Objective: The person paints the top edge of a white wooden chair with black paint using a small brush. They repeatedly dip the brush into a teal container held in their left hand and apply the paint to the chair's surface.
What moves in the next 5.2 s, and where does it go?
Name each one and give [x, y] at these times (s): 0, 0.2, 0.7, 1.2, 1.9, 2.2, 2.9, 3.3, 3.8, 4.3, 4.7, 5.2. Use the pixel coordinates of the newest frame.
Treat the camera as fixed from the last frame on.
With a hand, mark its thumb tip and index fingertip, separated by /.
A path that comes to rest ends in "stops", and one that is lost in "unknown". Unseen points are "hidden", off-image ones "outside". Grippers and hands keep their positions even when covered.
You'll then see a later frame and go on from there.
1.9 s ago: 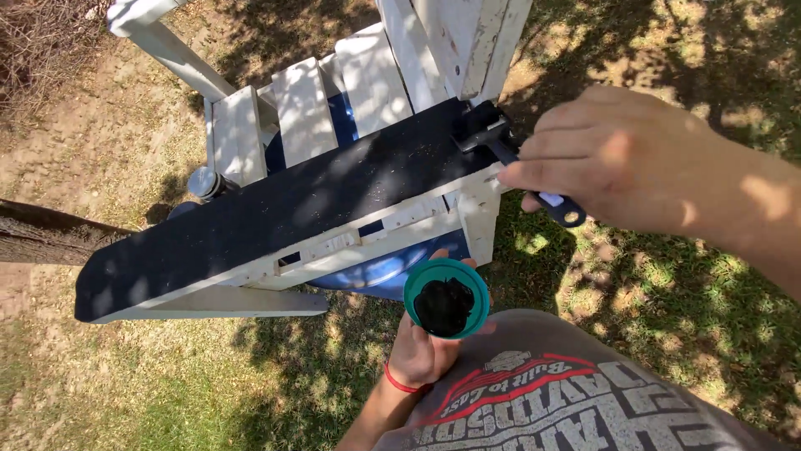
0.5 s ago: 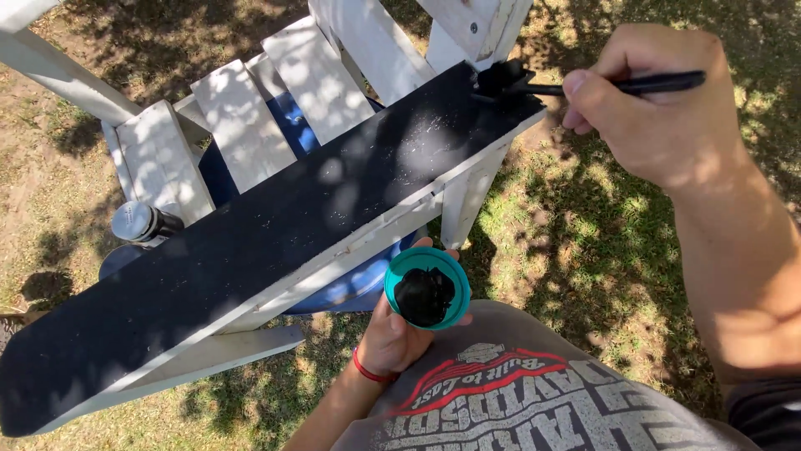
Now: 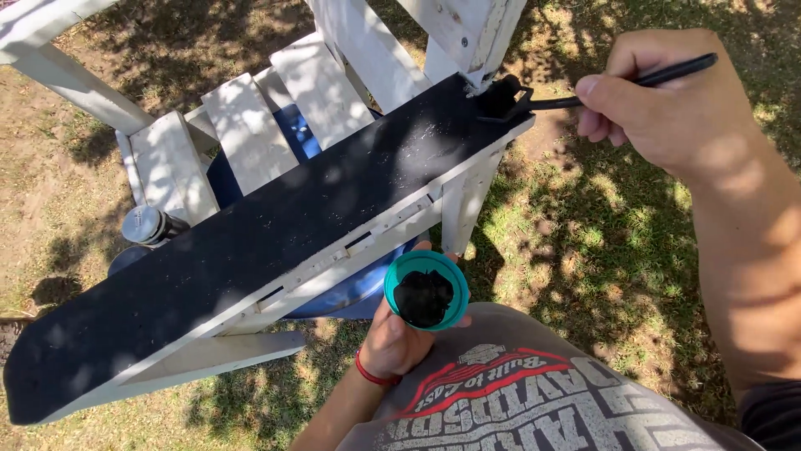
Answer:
small black paint roller: [588, 98] [558, 84] [561, 100] [618, 130] [617, 99] [629, 132] [653, 109] [574, 141] [597, 130] [633, 118] [662, 123] [633, 101]
teal paint container: [425, 291] [431, 293] [431, 294] [432, 290] [434, 290] [434, 294] [447, 305] [439, 307] [445, 305] [444, 303] [439, 305] [451, 294]
left hand: [402, 317]/[427, 245] [407, 320]/[431, 247] [410, 322]/[433, 247] [407, 323]/[433, 249] [402, 325]/[421, 249] [418, 327]/[429, 250] [434, 341]/[435, 257] [426, 345]/[430, 261] [431, 339]/[436, 258] [427, 337]/[437, 260] [421, 336]/[432, 263] [434, 328]/[444, 251]
right hand: [581, 78]/[592, 114] [540, 65]/[560, 110] [551, 98]/[584, 133] [611, 130]/[612, 157] [652, 95]/[641, 78] [636, 142]/[621, 123] [667, 116]/[647, 102] [586, 138]/[577, 135] [617, 131]/[599, 125] [641, 127]/[630, 113] [678, 121]/[661, 114] [640, 99]/[622, 100]

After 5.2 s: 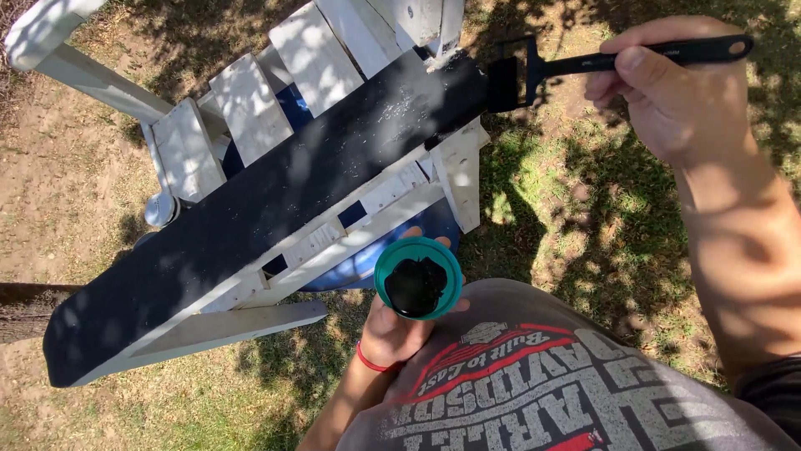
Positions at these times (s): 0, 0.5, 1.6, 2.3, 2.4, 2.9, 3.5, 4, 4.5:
small black paint roller: [613, 61] [621, 60] [579, 87] [547, 112] [554, 111] [569, 107] [491, 146] [482, 159] [478, 149]
teal paint container: [417, 277] [416, 278] [413, 281] [411, 284] [408, 283] [406, 281] [416, 280] [408, 286] [402, 288]
left hand: [392, 312]/[417, 233] [392, 313]/[415, 233] [387, 312]/[412, 235] [388, 317]/[409, 237] [381, 315]/[404, 242] [379, 311]/[406, 235] [390, 312]/[418, 233] [377, 319]/[402, 239] [377, 325]/[406, 239]
right hand: [619, 58]/[602, 60] [630, 67]/[612, 53] [599, 98]/[584, 82] [572, 108]/[564, 107] [576, 120]/[568, 107] [599, 133]/[575, 106] [508, 156]/[501, 146] [498, 163]/[495, 161] [496, 160]/[488, 147]

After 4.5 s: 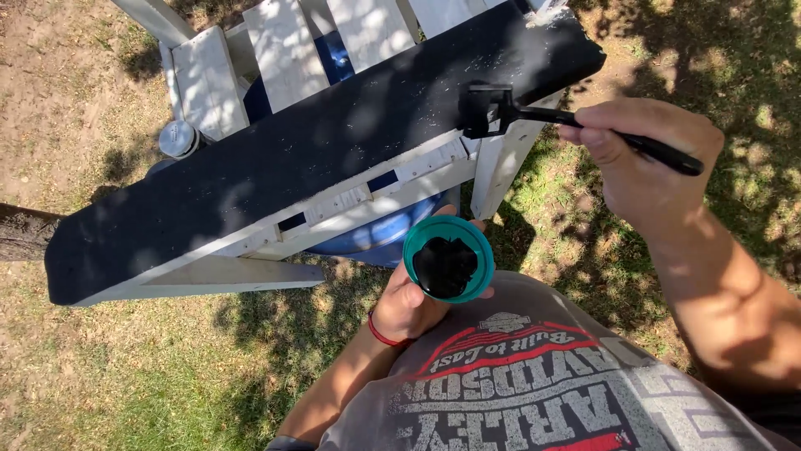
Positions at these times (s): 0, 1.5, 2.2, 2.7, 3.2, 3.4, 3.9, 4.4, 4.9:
small black paint roller: [572, 121] [587, 125] [566, 142] [561, 141] [519, 160] [520, 158] [547, 166] [502, 169] [455, 180]
teal paint container: [448, 258] [423, 264] [422, 264] [407, 259] [392, 257] [381, 262] [334, 281] [336, 281] [386, 289]
left hand: [423, 291]/[454, 209] [392, 291]/[432, 217] [383, 287]/[428, 214] [375, 287]/[423, 214] [358, 283]/[413, 213] [342, 286]/[403, 217] [288, 300]/[364, 236] [291, 303]/[366, 238] [351, 325]/[399, 240]
right hand: [589, 136]/[584, 120] [606, 137]/[604, 121] [580, 157]/[578, 143] [574, 157]/[571, 131] [535, 172]/[531, 161] [536, 171]/[531, 161] [555, 173]/[559, 155] [507, 179]/[508, 161] [463, 193]/[458, 179]

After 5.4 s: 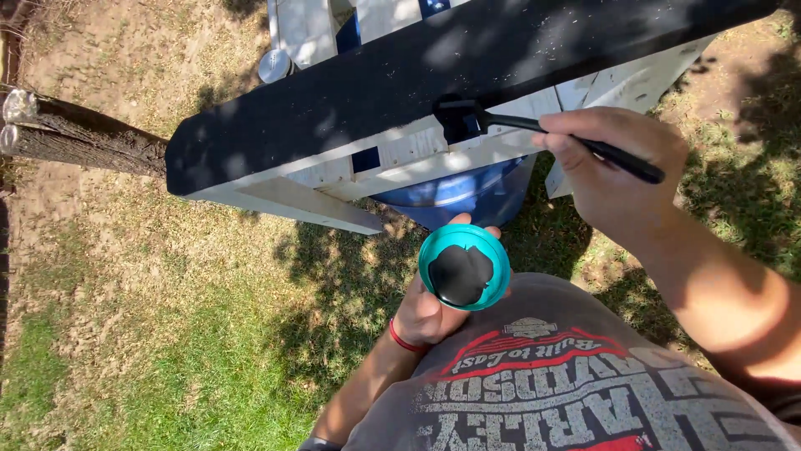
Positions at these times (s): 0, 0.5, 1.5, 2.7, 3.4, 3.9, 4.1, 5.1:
small black paint roller: [542, 128] [646, 119] hidden [457, 254] [421, 250] [458, 205] [465, 179] [505, 128]
teal paint container: [464, 267] [442, 268] [326, 286] [333, 283] [335, 282] [338, 279] [334, 279] [323, 283]
left hand: [435, 303]/[466, 219] [408, 297]/[449, 223] [281, 326]/[348, 227] [287, 325]/[357, 224] [289, 323]/[358, 224] [295, 318]/[359, 223] [292, 315]/[354, 227] [283, 320]/[340, 234]
right hand: [549, 139]/[547, 126] [651, 122]/[644, 109] unknown

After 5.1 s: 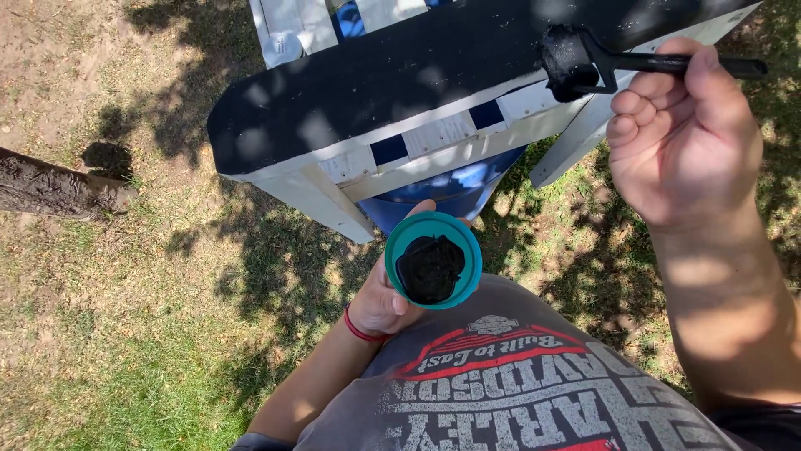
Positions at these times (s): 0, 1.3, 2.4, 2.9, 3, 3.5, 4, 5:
small black paint roller: [651, 64] [749, 130] hidden hidden hidden [634, 133] [531, 143] [480, 128]
teal paint container: [433, 259] [429, 262] [423, 270] [398, 276] [392, 277] [399, 263] [390, 272] [374, 294]
left hand: [402, 306]/[432, 207] [409, 313]/[436, 209] [401, 321]/[417, 214] [379, 330]/[386, 222] [374, 334]/[387, 223] [378, 312]/[390, 215] [370, 314]/[378, 223] [355, 339]/[361, 244]
right hand: [708, 56]/[668, 48] outside/[775, 162] unknown

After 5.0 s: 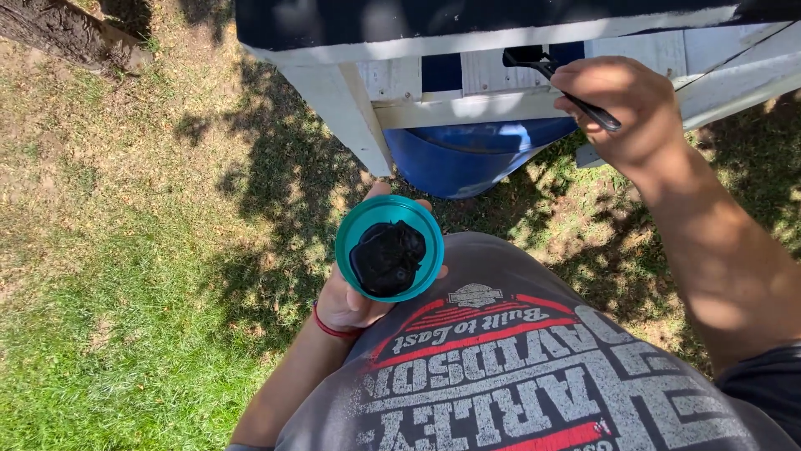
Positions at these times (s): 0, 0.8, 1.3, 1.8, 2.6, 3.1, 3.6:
small black paint roller: [563, 85] [484, 206] [368, 218] [367, 226] [492, 252] [633, 306] outside
teal paint container: [389, 248] [325, 243] [195, 226] [178, 207] [157, 183] hidden hidden
left hand: [358, 294]/[386, 187] [283, 293]/[304, 182] [143, 258]/[215, 166] [99, 220]/[206, 142] [81, 192]/[203, 129] unknown
right hand: [553, 101]/[561, 82] [496, 243]/[482, 218] [377, 309]/[357, 233] [357, 294]/[352, 251] [434, 288]/[504, 252] [576, 335]/[613, 302] [800, 317]/outside

